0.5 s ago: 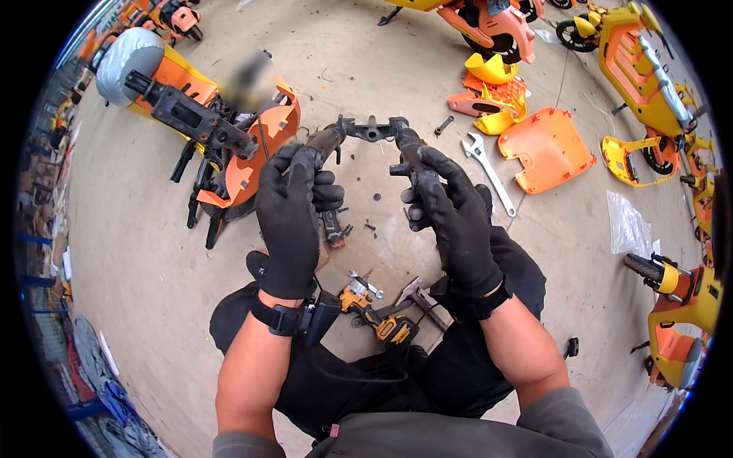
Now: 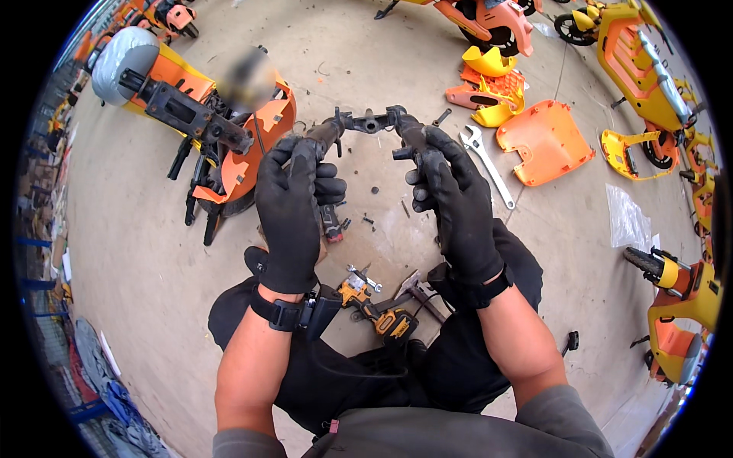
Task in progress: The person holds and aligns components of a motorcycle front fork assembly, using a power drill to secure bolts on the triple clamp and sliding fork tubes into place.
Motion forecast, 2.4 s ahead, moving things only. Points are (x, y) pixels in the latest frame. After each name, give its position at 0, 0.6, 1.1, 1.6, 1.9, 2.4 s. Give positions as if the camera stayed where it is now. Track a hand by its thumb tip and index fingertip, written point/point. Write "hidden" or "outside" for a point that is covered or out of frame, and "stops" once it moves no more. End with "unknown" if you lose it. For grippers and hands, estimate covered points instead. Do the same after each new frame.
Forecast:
black motorcycle front fork assembly: (370, 121) (370, 121) (369, 126) (366, 130) (365, 131) (358, 136)
left hand: (301, 148)/(309, 144) (302, 147)/(308, 143) (305, 144)/(314, 144) (309, 143)/(317, 142) (313, 144)/(311, 140) (325, 144)/(327, 142)
right hand: (436, 152)/(425, 134) (435, 152)/(425, 134) (438, 151)/(427, 132) (444, 151)/(433, 133) (445, 151)/(435, 133) (458, 151)/(442, 136)

